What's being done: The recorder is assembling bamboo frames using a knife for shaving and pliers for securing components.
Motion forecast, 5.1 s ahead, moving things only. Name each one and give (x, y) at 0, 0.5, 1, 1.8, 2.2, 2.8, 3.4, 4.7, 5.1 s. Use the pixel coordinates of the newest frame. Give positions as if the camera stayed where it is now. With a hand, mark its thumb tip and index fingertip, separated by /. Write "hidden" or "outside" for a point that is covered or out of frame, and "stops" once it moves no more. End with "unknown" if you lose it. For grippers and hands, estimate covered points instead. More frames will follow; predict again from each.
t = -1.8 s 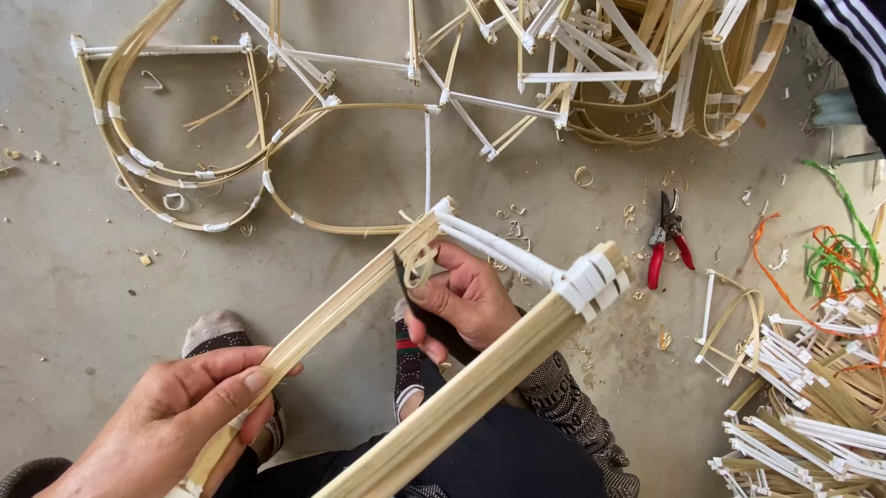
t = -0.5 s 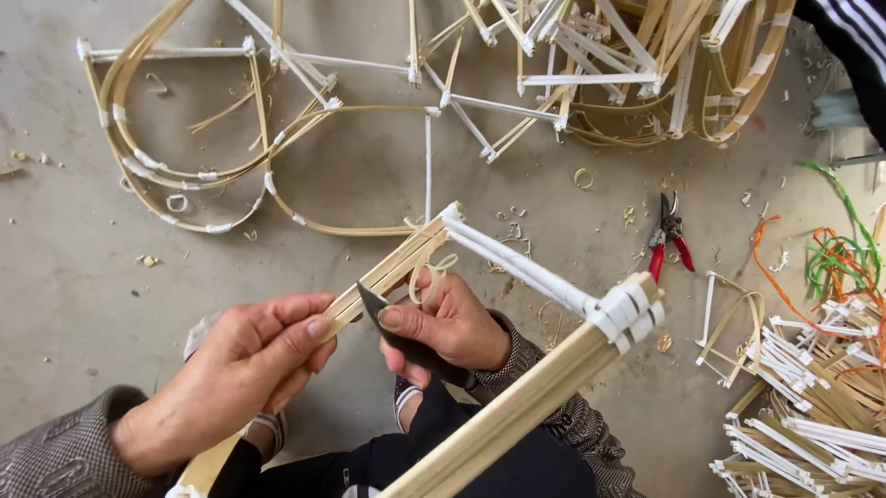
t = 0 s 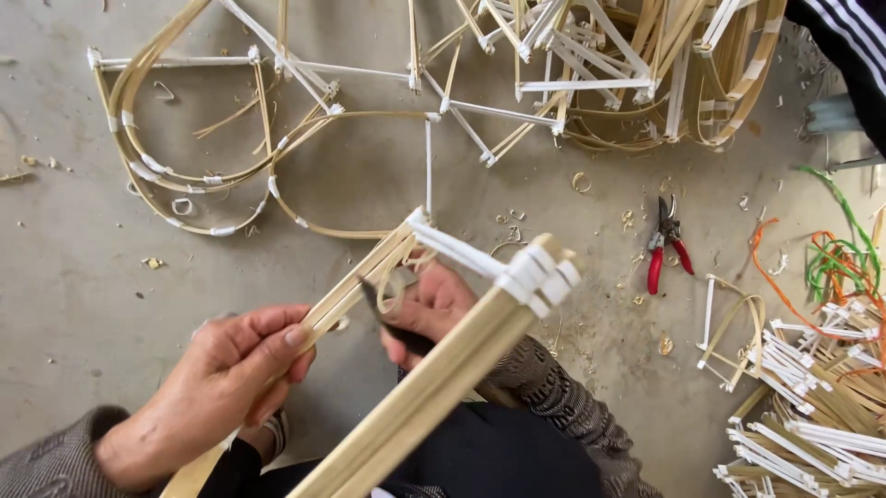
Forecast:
U-shaped bamboo frame with white crossbars: (422, 401) (405, 413) (248, 266) (88, 191) (261, 257) (257, 277) (443, 257) (390, 365) (391, 248)
dark-bladed knife with wooden handle: (413, 342) (430, 328) (408, 285) (413, 191) (447, 268) (412, 348) (435, 361) (426, 304) (452, 369)
left hand: (305, 329)/(329, 321) (273, 355)/(290, 354) (291, 325)/(311, 320) (304, 262)/(328, 271) (231, 210)/(262, 187) (299, 258)/(329, 187) (333, 290)/(355, 285) (321, 296)/(349, 297) (334, 273)/(358, 272)
right hand: (391, 313)/(396, 338) (412, 291)/(390, 276) (388, 307)/(395, 245) (397, 196)/(392, 156) (439, 283)/(460, 221) (340, 303)/(309, 273) (369, 312)/(358, 250) (398, 262)/(384, 219) (364, 309)/(350, 260)

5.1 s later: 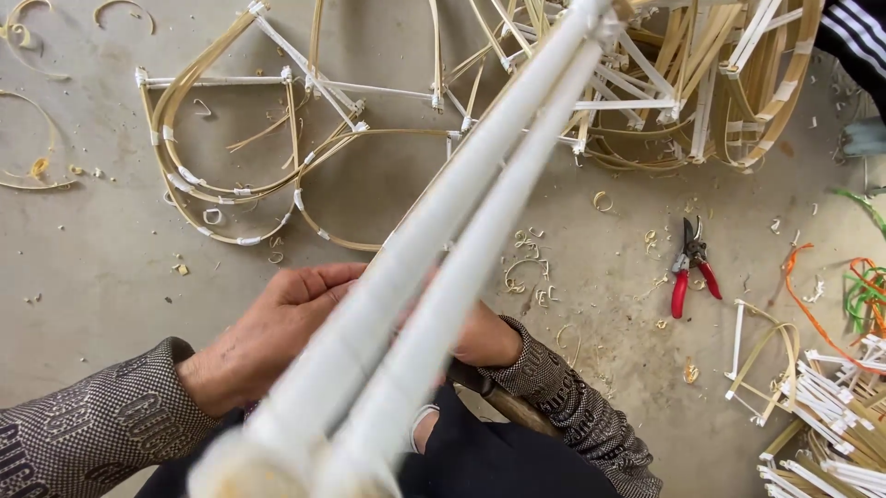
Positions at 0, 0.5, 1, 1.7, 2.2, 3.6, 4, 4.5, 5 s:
U-shaped bamboo frame with white crossbars: (422, 263) (474, 204) (473, 210) (462, 213) (458, 208) (384, 298) (332, 345) (478, 351) (488, 381)
dark-bladed knife with wooden handle: (478, 383) (470, 383) (455, 364) (452, 366) (440, 355) (483, 351) (510, 369) (434, 358) (443, 362)
left hand: (369, 283)/(390, 285) (364, 305)/(385, 292) (357, 319)/(373, 309) (356, 327)/(374, 313) (361, 312)/(377, 305) (373, 302)/(394, 289) (358, 312)/(372, 300) (384, 301)/(399, 302) (371, 330)/(386, 331)
right hand: (395, 319)/(383, 273) (411, 314)/(387, 278) (412, 318)/(389, 288) (407, 314)/(383, 305) (408, 312)/(387, 285) (430, 282)/(415, 253) (462, 292)/(447, 271) (403, 327)/(404, 283) (419, 319)/(403, 307)

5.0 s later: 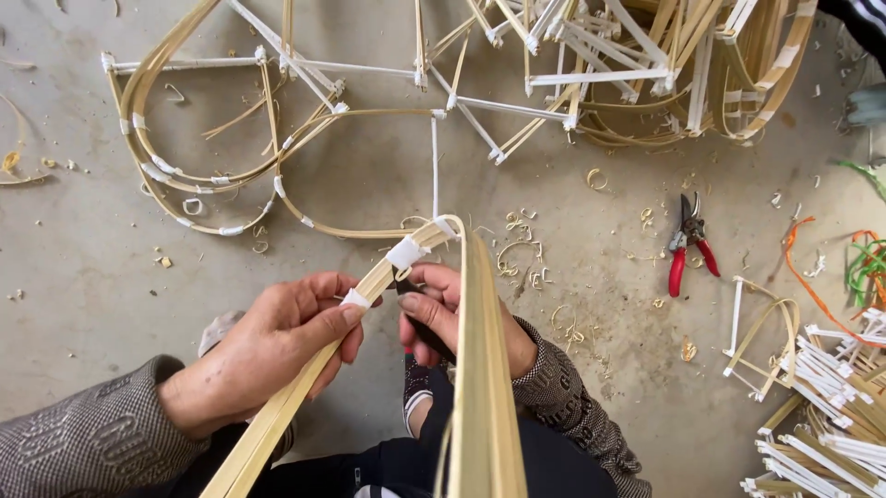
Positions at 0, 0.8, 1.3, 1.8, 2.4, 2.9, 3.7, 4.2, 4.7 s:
U-shaped bamboo frame with white crossbars: (480, 360) (458, 369) (461, 373) (351, 357) (337, 322) (375, 350) (374, 323) (274, 265) (294, 282)
dark-bladed knife with wooden handle: (435, 340) (423, 331) (419, 343) (434, 289) (448, 241) (462, 256) (463, 265) (463, 270) (495, 275)
red-handled cutting pliers: (689, 238) (689, 238) (689, 238) (689, 238) (689, 238) (689, 238) (689, 238) (689, 238) (681, 204)
left hand: (357, 308)/(374, 308) (358, 309)/(373, 305) (352, 315)/(367, 310) (354, 314)/(370, 320) (349, 300)/(370, 306) (370, 325)/(384, 339) (326, 227)/(352, 188) (285, 182)/(296, 141) (319, 229)/(330, 231)
right hand: (408, 296)/(393, 283) (403, 302)/(388, 299) (394, 309)/(382, 292) (386, 332)/(386, 273) (432, 251)/(437, 209) (441, 221)/(434, 210) (443, 246)/(435, 224) (448, 276)/(449, 251) (650, 230)/(710, 210)

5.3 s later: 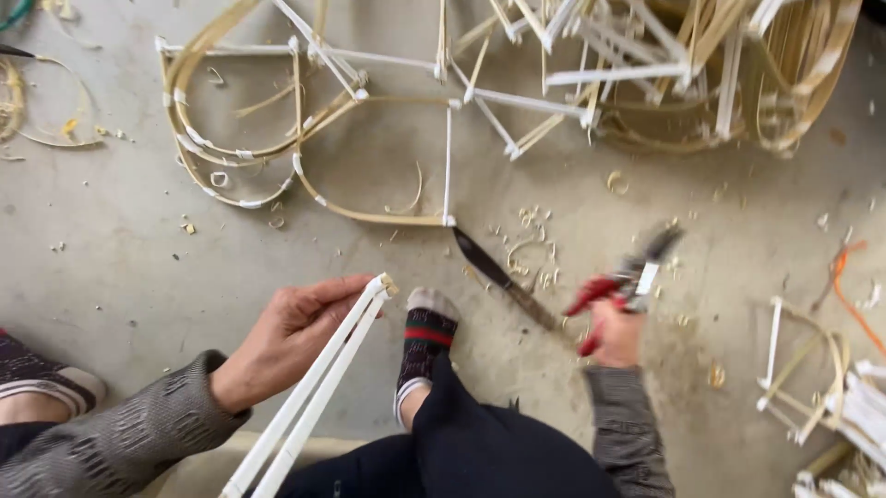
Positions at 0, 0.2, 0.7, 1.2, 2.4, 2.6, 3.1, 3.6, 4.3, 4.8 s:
U-shaped bamboo frame with white crossbars: (312, 387) (302, 401) (311, 408) (279, 417) (267, 265) (324, 434) (328, 292) (326, 323) (320, 399) (336, 414)
red-handled cutting pliers: (627, 285) (412, 305) (376, 251) (300, 302) (365, 231) (339, 244) (408, 252) (453, 242) (365, 283) (339, 308)
left hand: (356, 312)/(378, 290) (333, 313)/(352, 291) (291, 323)/(299, 299) (286, 317)/(302, 293) (238, 346)/(229, 279) (252, 357)/(285, 315) (322, 282)/(330, 267) unknown
right hand: (593, 305)/(593, 283) (450, 314)/(445, 267) (393, 288)/(382, 238) (366, 330)/(335, 271) (368, 269)/(364, 242) (338, 285)/(342, 267) (384, 284)/(406, 239) (398, 304)/(416, 237) (389, 299)/(383, 250) (364, 322)/(360, 302)

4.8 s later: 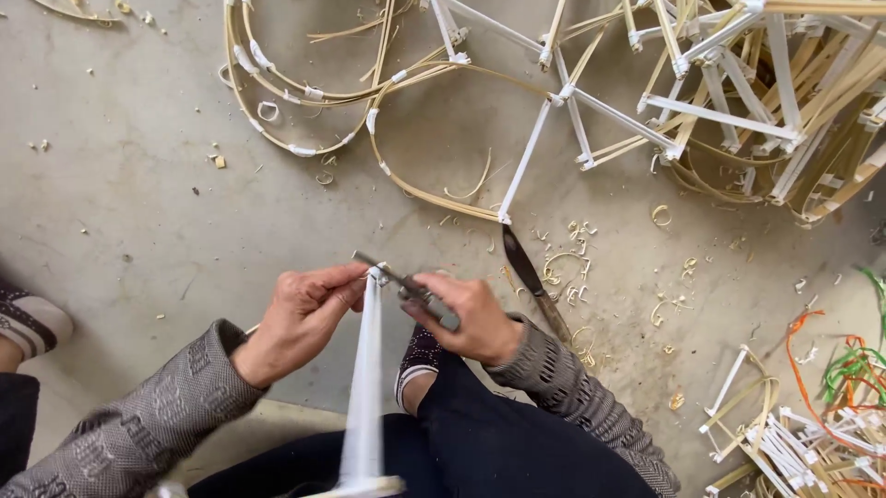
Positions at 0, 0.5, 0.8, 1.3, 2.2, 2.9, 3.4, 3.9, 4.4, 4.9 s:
U-shaped bamboo frame with white crossbars: (364, 394) (345, 389) (323, 387) (305, 380) (308, 331) (452, 254) (505, 416) (441, 293) (451, 212) (576, 333)
dark-bladed knife with wooden handle: (536, 286) (536, 286) (536, 286) (536, 286) (536, 286) (536, 286) (536, 286) (509, 268) (514, 362) (466, 358)
red-handled cutting pliers: (415, 295) (437, 284) (412, 280) (376, 269) (352, 259) stops
left hand: (355, 285)/(371, 267) (353, 287)/(370, 269) (340, 283)/(357, 267) (327, 275)/(345, 259) (190, 137)/(186, 67) (349, 236)/(358, 151) (394, 300)/(409, 303) (385, 270)/(408, 264) (392, 264)/(413, 238) (418, 258)/(443, 253)
right hand: (415, 306)/(413, 284) (424, 299)/(420, 272) (410, 295)/(409, 243) (373, 283)/(372, 244) (395, 259)/(371, 225) (467, 263)/(445, 236) (511, 250)/(483, 262) (499, 274)/(503, 256) (474, 295)/(444, 286) (441, 322)/(426, 274)

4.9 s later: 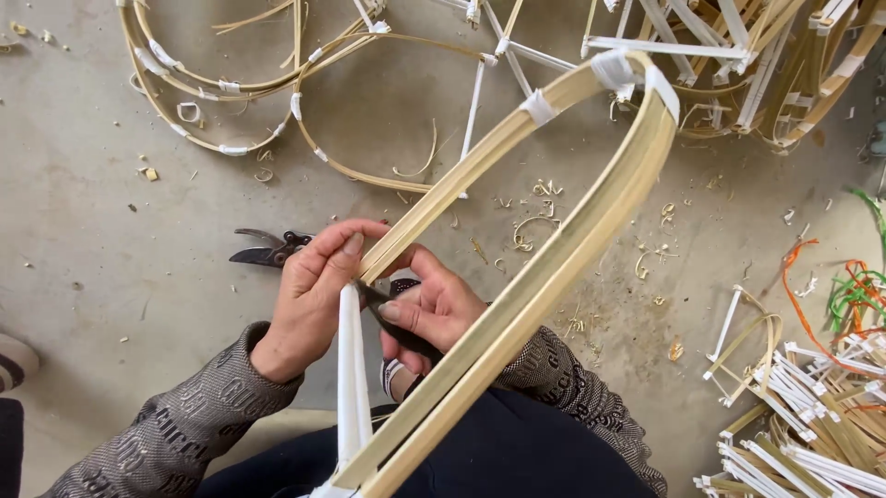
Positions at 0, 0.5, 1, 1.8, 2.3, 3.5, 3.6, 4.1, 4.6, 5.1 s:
U-shaped bamboo frame with white crossbars: (533, 297) (449, 359) (491, 288) (421, 361) (461, 302) (460, 354) (460, 368) (431, 368) (378, 350) (384, 362)
dark-bladed knife with wooden handle: (413, 339) (454, 310) (403, 331) (446, 289) (390, 328) (419, 335) (429, 331) (419, 321) (440, 331) (443, 331)
left hand: (353, 242)/(383, 232) (288, 305)/(323, 301) (328, 242)/(356, 227) (291, 300)/(324, 294) (329, 263)/(351, 284) (319, 313)/(340, 320) (306, 324)/(327, 334) (285, 332)/(305, 347) (280, 331)/(289, 348) (248, 359)/(262, 363)
right hand: (387, 306)/(371, 258) (449, 271)/(436, 251) (379, 300)/(360, 264) (439, 260)/(433, 224) (374, 305)/(364, 260) (394, 298)/(375, 278) (402, 290)/(384, 270) (403, 286)/(385, 275) (401, 281)/(390, 249) (404, 290)/(396, 256)

